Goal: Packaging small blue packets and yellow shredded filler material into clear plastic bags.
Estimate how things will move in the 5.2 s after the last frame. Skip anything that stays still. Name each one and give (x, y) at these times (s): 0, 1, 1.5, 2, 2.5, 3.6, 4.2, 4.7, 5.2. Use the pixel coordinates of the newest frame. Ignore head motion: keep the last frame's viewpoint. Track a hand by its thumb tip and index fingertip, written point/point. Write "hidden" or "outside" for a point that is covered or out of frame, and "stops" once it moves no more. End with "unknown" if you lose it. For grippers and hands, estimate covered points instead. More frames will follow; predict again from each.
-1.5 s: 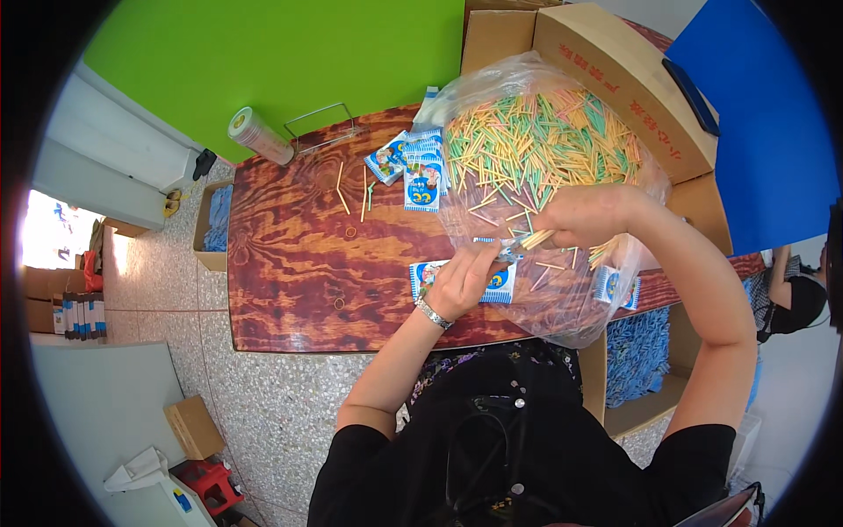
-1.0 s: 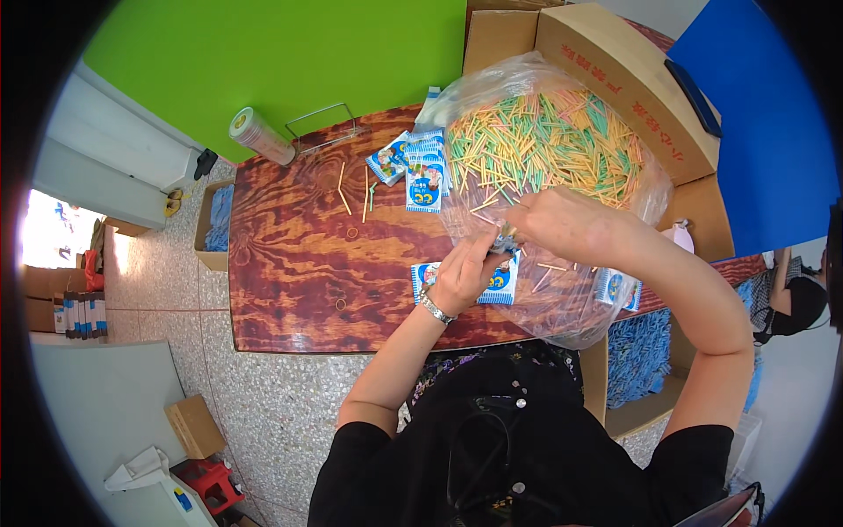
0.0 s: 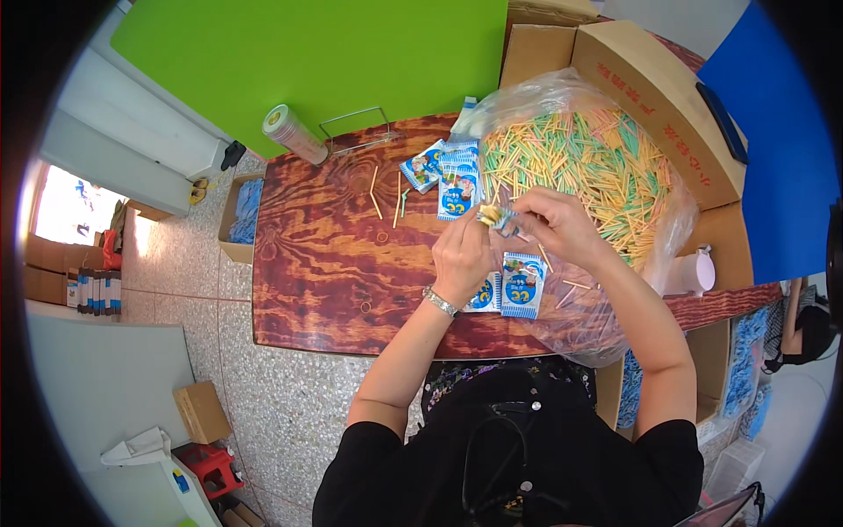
blue and white packet: (501, 221) (458, 200) stops
blue and white packet: (522, 286) (522, 286) (522, 286) (540, 278) (540, 289) (533, 269) (542, 267) (532, 264) (540, 271)
left hand: (482, 226)/(483, 214) (446, 208)/(437, 207) (458, 212)/(449, 203) (527, 282)/(518, 282) (523, 280)/(517, 260) (523, 300)/(528, 273) (542, 285)/(531, 287) (539, 280)/(525, 277) (548, 293)/(528, 287)
right hand: (518, 221)/(516, 214) (479, 186)/(481, 177) (526, 267)/(532, 254) (542, 265)/(542, 261) (541, 267)/(540, 260) (539, 310)/(544, 278) (550, 267)/(551, 265) (544, 183)/(542, 180) (520, 149)/(540, 147)

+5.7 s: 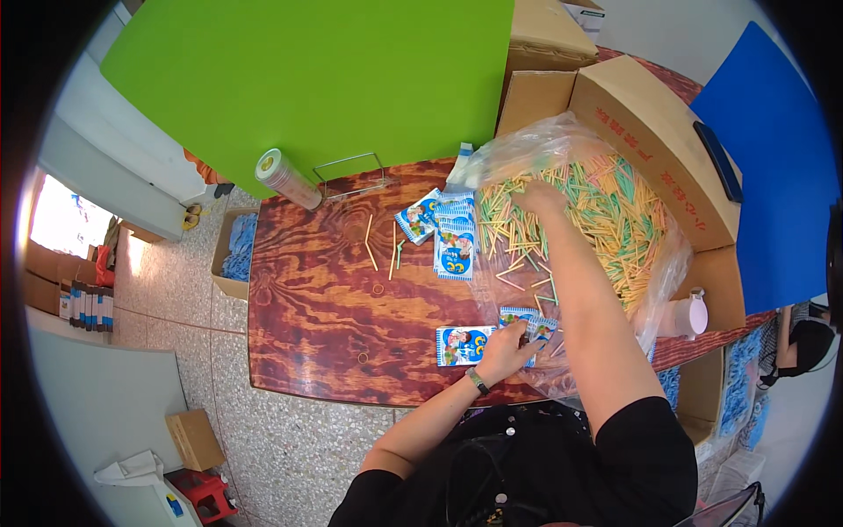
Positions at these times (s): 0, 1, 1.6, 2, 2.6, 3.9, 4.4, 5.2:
bunch of colored sticks: hidden (579, 215) (600, 249) (584, 304) (575, 300) (560, 321) (557, 313) (562, 324)
left hand: (543, 344)/(526, 337) (541, 340)/(520, 336) (540, 340)/(521, 337) (536, 334)/(525, 326) (528, 333)/(519, 326) (528, 331)/(524, 326) (531, 331)/(522, 328) (520, 333)/(521, 324)
right hand: (524, 199)/(533, 192) (576, 223)/(572, 228) (595, 256)/(593, 268) (595, 308)/(597, 306) (579, 316)/(584, 305) (573, 333)/(578, 316) (581, 317)/(580, 303) (586, 321)/(579, 312)

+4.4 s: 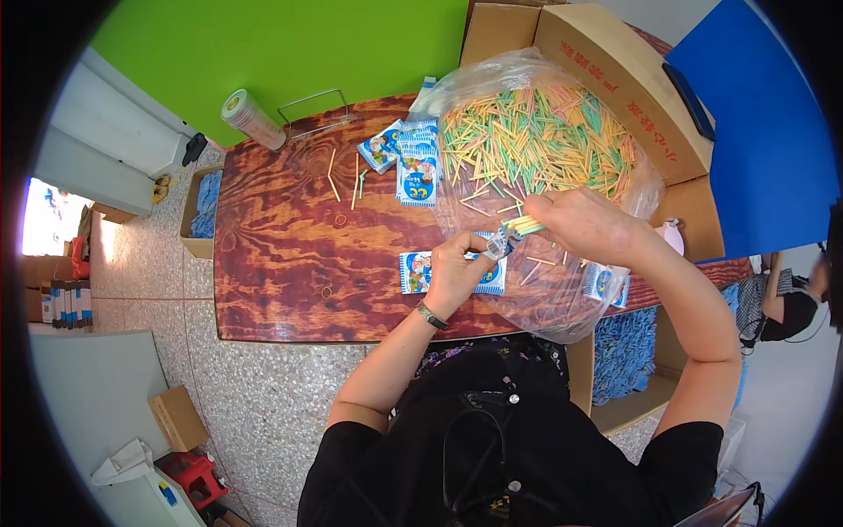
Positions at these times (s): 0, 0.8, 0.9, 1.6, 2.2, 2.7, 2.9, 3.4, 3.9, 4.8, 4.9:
blue and white packet: (499, 245) (508, 246) (498, 245) (422, 187) stops
blue and white packet: (491, 277) (491, 277) (491, 277) (491, 277) (491, 277) (507, 247) (507, 239) (492, 248) (495, 251) (504, 252) (502, 240)
left hand: (497, 253)/(488, 250) (485, 253)/(486, 243) (488, 252)/(488, 240) (409, 192)/(408, 194) (435, 207)/(423, 195) (491, 253)/(479, 258) (493, 251)/(480, 247) (499, 270)/(478, 268) (505, 273)/(485, 270) (512, 269)/(493, 266) (511, 259)/(503, 248)
right hand: (549, 230)/(547, 215) (554, 234)/(547, 227) (544, 240)/(530, 225) (460, 192)/(462, 177) (496, 242)/(498, 234) (503, 244)/(504, 236) (507, 237)/(501, 225) (494, 158)/(510, 161) (494, 155)/(506, 157) (542, 175)/(535, 182) (541, 183)/(540, 192)

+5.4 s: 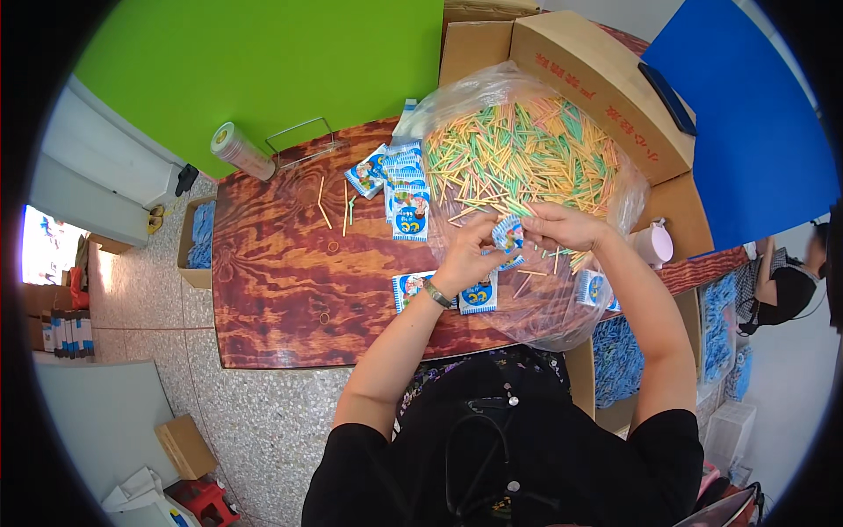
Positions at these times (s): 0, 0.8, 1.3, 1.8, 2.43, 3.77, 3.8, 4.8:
blue and white packet: (508, 240) (401, 211) (410, 215) stops
bunch of colored sticks: (522, 209) hidden hidden (515, 236) (504, 256) (514, 252) (511, 252) (503, 251)
blue and white packet: (478, 291) (478, 291) (487, 273) (484, 270) (490, 268) (484, 269) (484, 269) (480, 257)
left hand: (507, 251)/(509, 222) (411, 223)/(402, 212) (490, 288)/(479, 279) (476, 279)/(472, 271) (487, 276)/(489, 261) (484, 268)/(482, 256) (485, 269)/(482, 255) (479, 262)/(480, 246)
right hand: (523, 220)/(523, 234) (548, 249)/(550, 246) (536, 256)/(539, 251) (536, 242)/(535, 235) (511, 265)/(513, 252) (533, 264)/(531, 248) (533, 264)/(530, 248) (529, 253)/(527, 240)

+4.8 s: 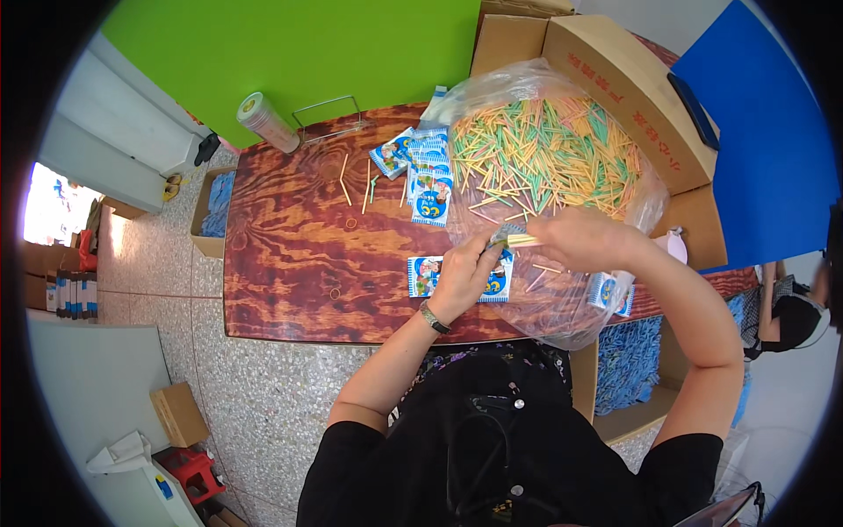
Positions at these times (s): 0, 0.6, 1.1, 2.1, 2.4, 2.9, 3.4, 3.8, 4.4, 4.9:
bunch of colored sticks: (522, 241) (513, 230) (482, 208) hidden hidden hidden hidden hidden hidden hidden
blue and white packet: (502, 238) (500, 235) (481, 216) (438, 200) stops
single pale stick: (403, 192) (403, 192) (403, 192) (403, 192) (403, 191) (457, 212) hidden hidden hidden hidden
blue and white packet: (497, 283) (497, 283) (497, 283) (497, 283) (497, 283) (497, 283) (520, 252) (533, 243) (513, 240) (525, 247)
left hand: (496, 250)/(499, 235) (498, 247)/(495, 217) (464, 220)/(471, 202) (456, 236)/(452, 226) (414, 202)/(406, 202) (452, 191)/(441, 186) (493, 267)/(485, 233) (504, 257)/(500, 252) (497, 266)/(478, 264) (509, 277)/(489, 277)
right hand: (547, 246)/(546, 233) (535, 251)/(529, 217) (498, 223)/(497, 210) (503, 246)/(508, 240) (509, 245)/(509, 233) (500, 251)/(507, 240) (518, 244)/(513, 234) (513, 252)/(512, 241) (538, 234)/(534, 224) (582, 201)/(582, 198)

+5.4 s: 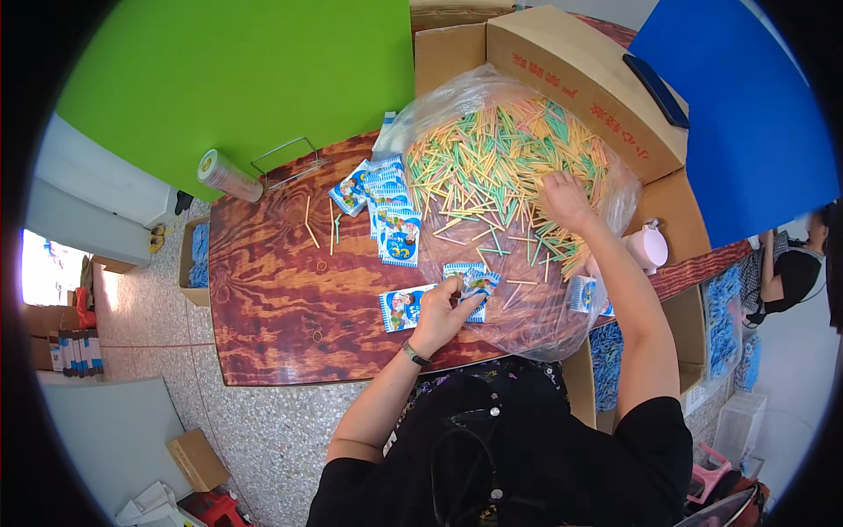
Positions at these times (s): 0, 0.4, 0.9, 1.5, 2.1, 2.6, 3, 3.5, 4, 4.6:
blue and white packet: (479, 286) (481, 284) (466, 283) (464, 275) (457, 271) (462, 271) (436, 232) (404, 242) stops
bunch of colored sticks: hidden (547, 201) (531, 223) (504, 259) (484, 260) (480, 259) (450, 218) hidden hidden hidden
blue and white packet: (474, 311) (474, 311) (474, 311) (474, 311) (474, 311) (474, 311) (474, 311) (474, 311) (462, 297) (484, 289)
left hand: (481, 298)/(462, 299) (482, 299)/(470, 298) (474, 295)/(467, 290) (463, 282)/(454, 275) (463, 277)/(450, 270) (460, 277)/(453, 263) (423, 251)/(420, 244) (392, 245)/(385, 242) (456, 289)/(449, 259) (473, 291)/(461, 292)
right hand: (547, 192)/(547, 187) (546, 188)/(534, 189) (531, 250)/(533, 248) (519, 271)/(517, 257) (508, 270)/(503, 256) (503, 267)/(503, 248) (485, 246)/(480, 221) (468, 277)/(477, 259) (474, 268)/(469, 258) (483, 279)/(481, 260)

